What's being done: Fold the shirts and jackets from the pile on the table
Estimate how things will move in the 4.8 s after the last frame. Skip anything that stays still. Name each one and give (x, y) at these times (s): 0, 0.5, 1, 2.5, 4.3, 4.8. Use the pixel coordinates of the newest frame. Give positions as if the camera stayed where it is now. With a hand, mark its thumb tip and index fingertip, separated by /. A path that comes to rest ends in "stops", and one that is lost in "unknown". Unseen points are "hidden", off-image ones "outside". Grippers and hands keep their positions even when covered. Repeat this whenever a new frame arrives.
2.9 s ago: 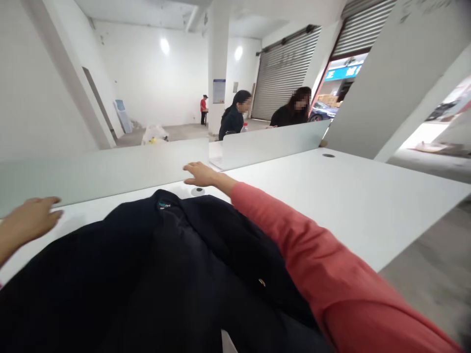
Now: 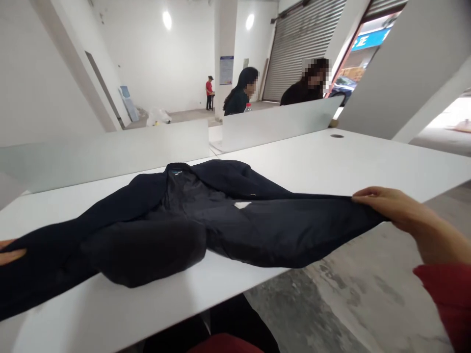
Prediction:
dark navy blazer with gold buttons: (190, 216) (195, 228) (192, 219) (205, 208) (202, 232) (194, 225)
right hand: (346, 193)/(349, 196) (261, 289)/(247, 259) (243, 252)/(245, 259) (292, 188)/(291, 179) unknown

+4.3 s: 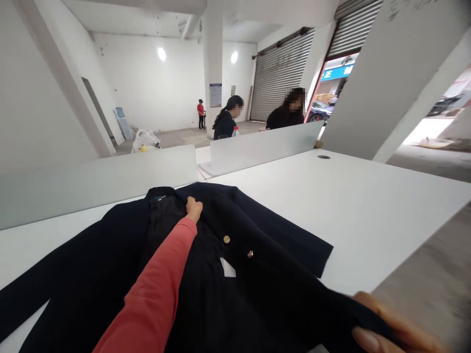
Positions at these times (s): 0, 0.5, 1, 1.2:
dark navy blazer with gold buttons: (188, 279) (179, 269) (179, 267) (175, 274)
left hand: (199, 196)/(196, 197) (186, 186)/(184, 183) (188, 199)/(186, 187) (199, 241)/(201, 229)

